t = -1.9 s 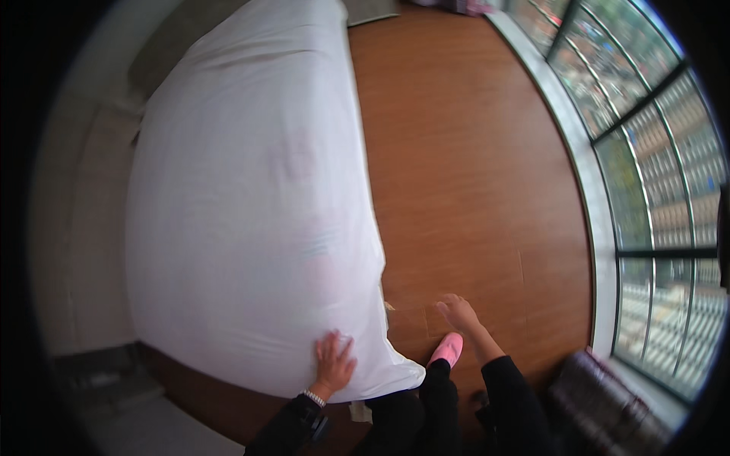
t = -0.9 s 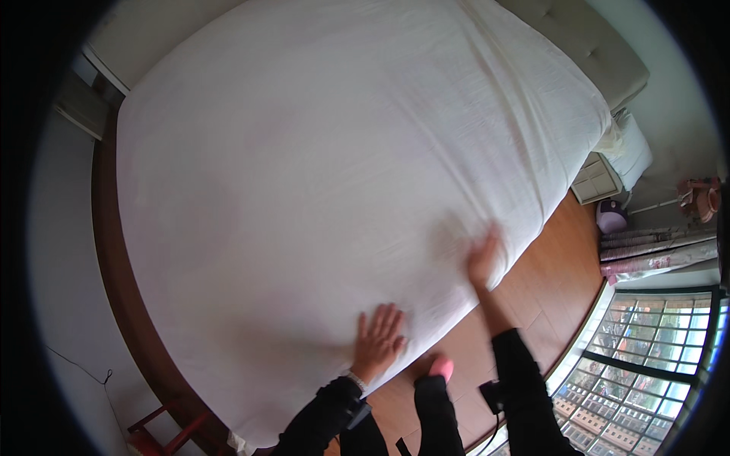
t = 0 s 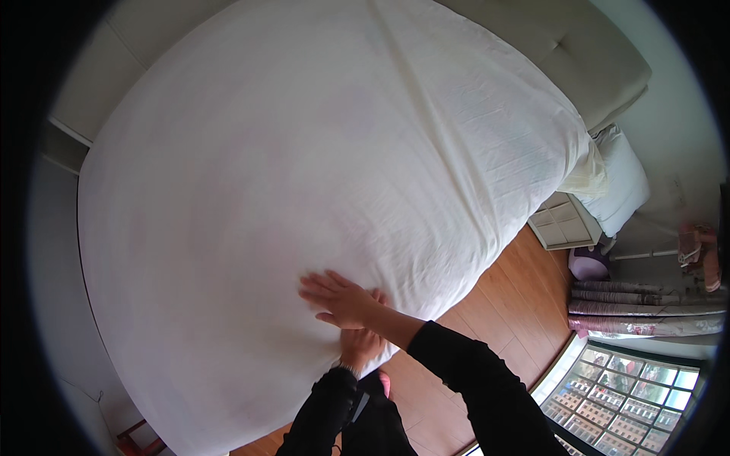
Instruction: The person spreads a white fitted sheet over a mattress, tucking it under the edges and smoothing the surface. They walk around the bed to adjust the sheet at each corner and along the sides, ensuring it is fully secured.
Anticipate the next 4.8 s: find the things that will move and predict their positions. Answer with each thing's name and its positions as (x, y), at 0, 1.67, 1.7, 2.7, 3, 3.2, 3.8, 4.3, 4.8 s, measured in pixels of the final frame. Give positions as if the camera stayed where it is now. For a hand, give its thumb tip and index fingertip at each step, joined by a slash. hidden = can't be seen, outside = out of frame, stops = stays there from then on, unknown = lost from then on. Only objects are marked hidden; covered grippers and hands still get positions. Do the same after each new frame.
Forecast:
white bed sheet: (308, 199) (412, 126) (409, 142) (409, 142) (409, 142) (409, 142) (409, 142) (402, 133) (396, 143)
cream nightstand: (563, 222) (563, 222) (563, 222) (578, 240) (581, 245) (581, 255) (610, 205) stops
left hand: (384, 337)/(377, 315) (549, 225)/(539, 221) (548, 222)/(535, 216) (524, 195)/(510, 181) (525, 204)/(515, 194) (525, 221)/(522, 209) (556, 183)/(545, 173) (560, 163)/(558, 163) (557, 162)/(551, 140)
right hand: (331, 301)/(317, 276) (589, 222)/(586, 219) (589, 239)/(587, 237) (576, 245)/(573, 248) (583, 254)/(581, 256) (586, 264)/(584, 266) (582, 173)/(586, 156) (594, 156)/(586, 155) (572, 161)/(574, 167)

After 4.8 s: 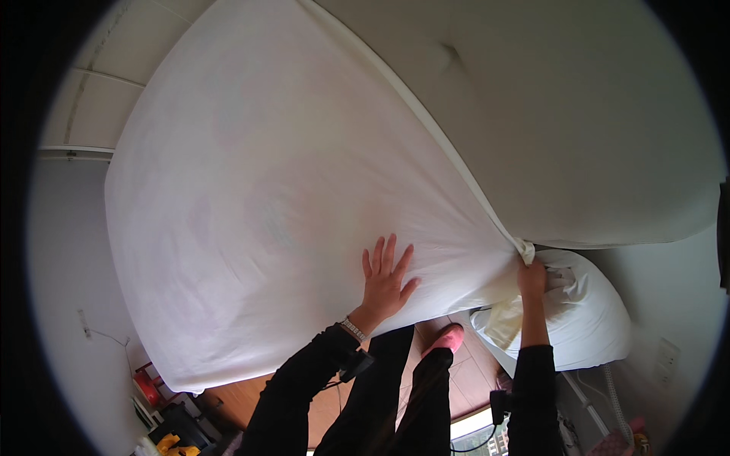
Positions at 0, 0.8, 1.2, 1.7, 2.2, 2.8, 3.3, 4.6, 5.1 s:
white bed sheet: (285, 211) (273, 166) (258, 160) (250, 152) (233, 134) (238, 123) (242, 110) (247, 137) (243, 161)
pink patterned mattress pad: hidden hidden hidden hidden (377, 132) (366, 74) (359, 65) (349, 68) (350, 53)
left hand: (424, 288)/(423, 256) (417, 176)/(437, 158) (409, 173)/(434, 162) (414, 181)/(422, 172) (373, 218)/(385, 219) (386, 183)/(380, 170) (378, 171)/(372, 163) (389, 205)/(385, 194) (381, 248)/(401, 236)
right hand: (518, 254)/(523, 259) (491, 251)/(499, 247) (469, 260)/(472, 239) (437, 252)/(438, 246) (408, 281)/(412, 274) (421, 271)/(422, 268) (414, 294)/(410, 285) (395, 322)/(418, 278) (402, 226)/(408, 217)

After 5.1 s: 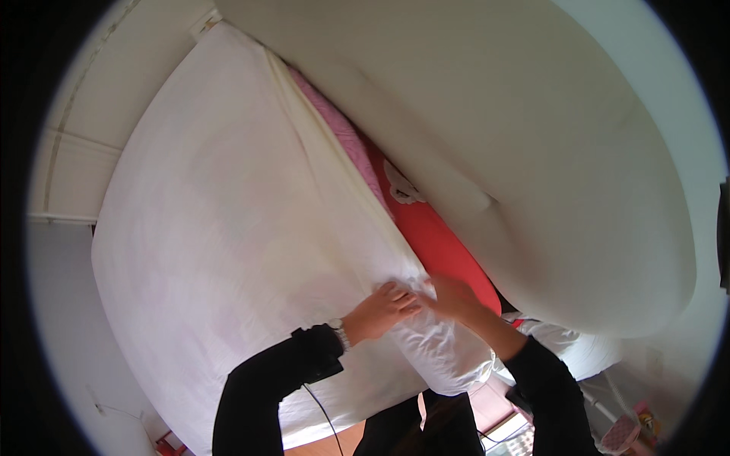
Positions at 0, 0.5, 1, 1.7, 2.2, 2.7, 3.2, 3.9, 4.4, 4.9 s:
white bed sheet: (240, 239) (232, 245) (240, 226) (227, 213) (226, 208) (217, 197) (224, 185) (218, 183) (224, 203) (211, 203)
pink patterned mattress pad: (342, 131) (315, 110) (301, 98) (284, 83) (285, 80) (269, 72) (304, 133) (296, 183) (291, 189) hidden
left hand: (400, 319)/(417, 306) (401, 323)/(408, 306) (397, 322)/(408, 311) (302, 191)/(293, 177) (304, 156)/(277, 141) (307, 166)/(279, 154) (310, 168)/(289, 162) (280, 180)/(287, 180) (273, 178)/(282, 175) (278, 139)/(265, 148)
right hand: (417, 298)/(419, 287) (318, 151)/(328, 150) (323, 114)/(320, 124) (301, 154)/(288, 166) (294, 110)/(301, 110) (258, 97)/(271, 96) (280, 78)/(276, 86) (279, 89)/(268, 99) (266, 128)/(261, 135) (265, 125)/(265, 143)

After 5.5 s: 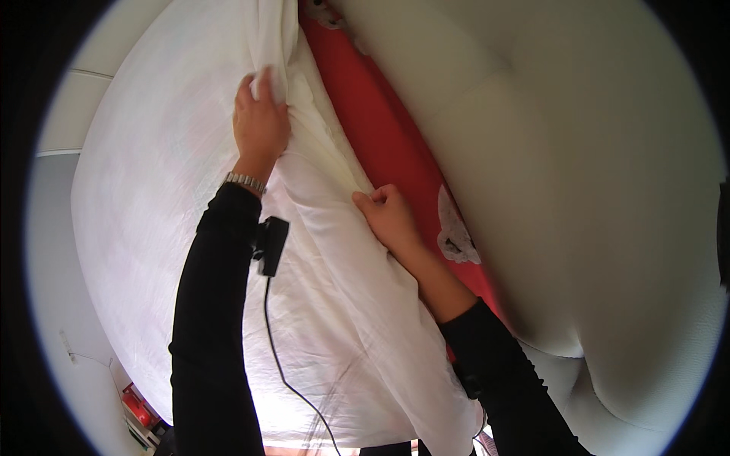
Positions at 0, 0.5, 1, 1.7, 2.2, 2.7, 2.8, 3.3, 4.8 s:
white bed sheet: (188, 217) (202, 203) (218, 197) (252, 223) (266, 247) (265, 245) (269, 244) (232, 244) (252, 238)
left hand: (288, 99)/(277, 81) (324, 202)/(332, 175) (352, 238)/(351, 220) (451, 256)/(449, 221) (432, 265)/(430, 221) (461, 280)/(450, 236) (464, 281)/(455, 238) (482, 316)/(490, 298) (476, 331)/(480, 309)
right hand: (358, 193)/(373, 200) (398, 322)/(387, 304) (411, 381)/(437, 343) (479, 370)/(481, 353) (486, 358)/(496, 347) (502, 350)/(506, 350) (505, 349)/(508, 348) (298, 192)/(296, 151) (321, 63)/(345, 49)

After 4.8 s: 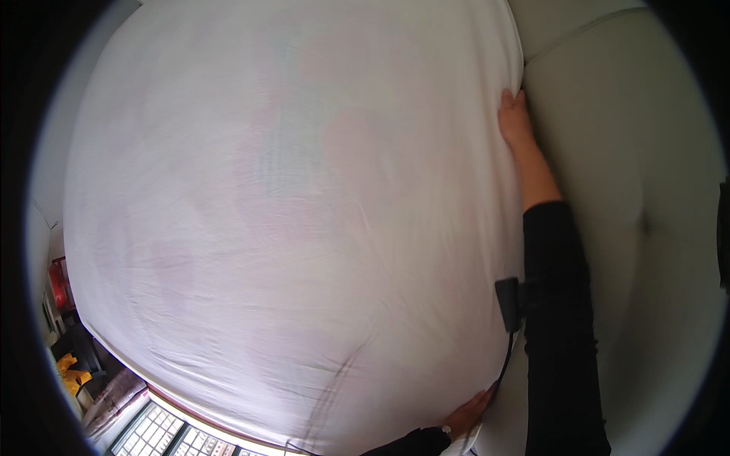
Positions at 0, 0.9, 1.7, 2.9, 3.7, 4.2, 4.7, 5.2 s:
white bed sheet: (297, 217) (261, 197) (333, 183) (243, 215) (106, 283) (97, 253) (97, 253) (109, 265)
left hand: (478, 402)/(492, 385) (483, 429)/(497, 410) (525, 375)/(536, 364) (326, 402)/(311, 383) (223, 417)/(225, 412) (186, 408)/(187, 402) (110, 333)/(98, 327) (102, 312)/(102, 312)
right hand: (497, 88)/(514, 89) (497, 227)/(525, 207) (551, 310)/(573, 285) (562, 330)/(570, 316) (166, 362)/(151, 349) (143, 361)/(142, 353) (105, 342)/(103, 333) (151, 359)/(156, 359)

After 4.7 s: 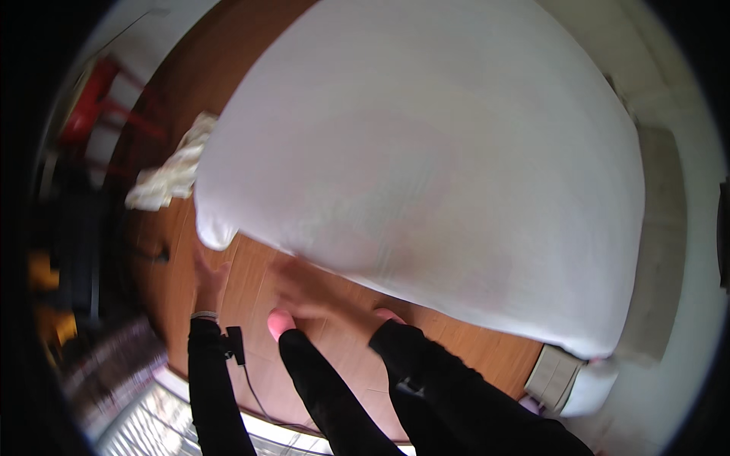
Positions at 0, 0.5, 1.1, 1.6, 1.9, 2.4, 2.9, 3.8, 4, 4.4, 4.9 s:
white bed sheet: (422, 171) (429, 195) (462, 204) (496, 202) (489, 190) (492, 191) (478, 156) (478, 156) (593, 345) stops
left hand: (224, 264)/(196, 241) (197, 218)/(188, 217) (256, 195)/(255, 161) (182, 166)/(183, 152) (198, 169)/(203, 154) (196, 195)/(192, 189) (401, 345)/(397, 335) (600, 353)/(600, 351) (600, 348)/(602, 347) stops
right hand: (294, 288)/(295, 270) (363, 331)/(364, 332) (426, 303)/(450, 306) (340, 281)/(368, 260) (472, 282)/(499, 289) (280, 285)/(278, 280) (463, 406)/(457, 402) (553, 351)/(552, 349) (556, 342)/(555, 339) (571, 337)/(568, 329) (561, 348)/(560, 343)

